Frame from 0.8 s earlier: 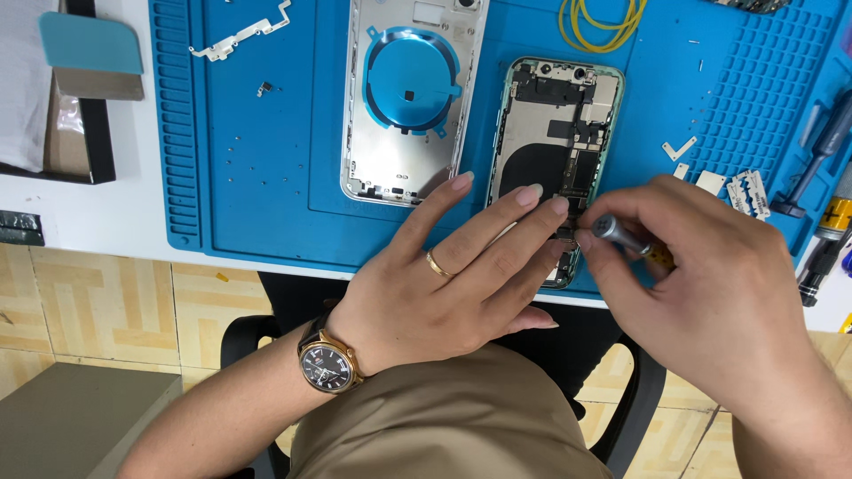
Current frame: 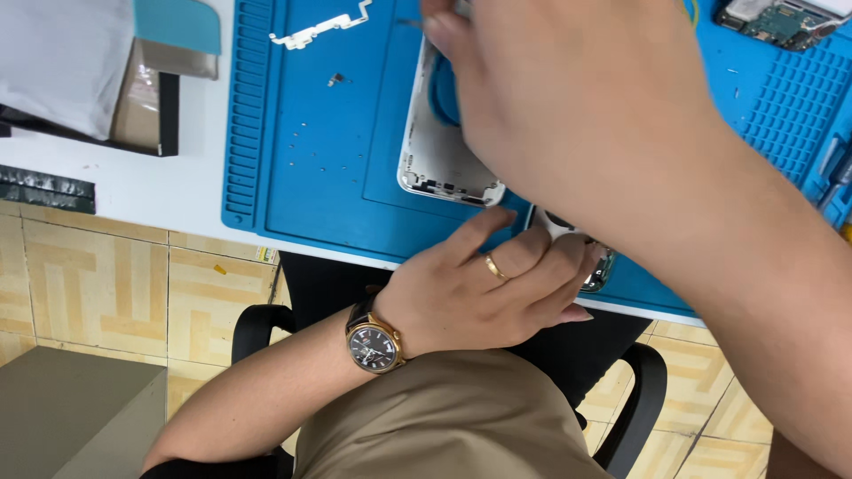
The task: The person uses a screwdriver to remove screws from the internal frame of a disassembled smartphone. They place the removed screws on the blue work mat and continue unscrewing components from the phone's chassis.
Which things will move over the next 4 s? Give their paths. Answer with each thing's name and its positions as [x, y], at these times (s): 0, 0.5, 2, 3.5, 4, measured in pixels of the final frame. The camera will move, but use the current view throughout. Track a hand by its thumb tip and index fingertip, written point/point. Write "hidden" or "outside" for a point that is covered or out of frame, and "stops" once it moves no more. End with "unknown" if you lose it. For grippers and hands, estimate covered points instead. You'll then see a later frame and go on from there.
precision screwdriver with grey cap: [426, 23] hidden [681, 270] [631, 293] [711, 291]
left hand: [596, 314]/[593, 242] [593, 310]/[582, 239] [584, 300]/[588, 239] [578, 297]/[578, 243] [588, 298]/[595, 246]

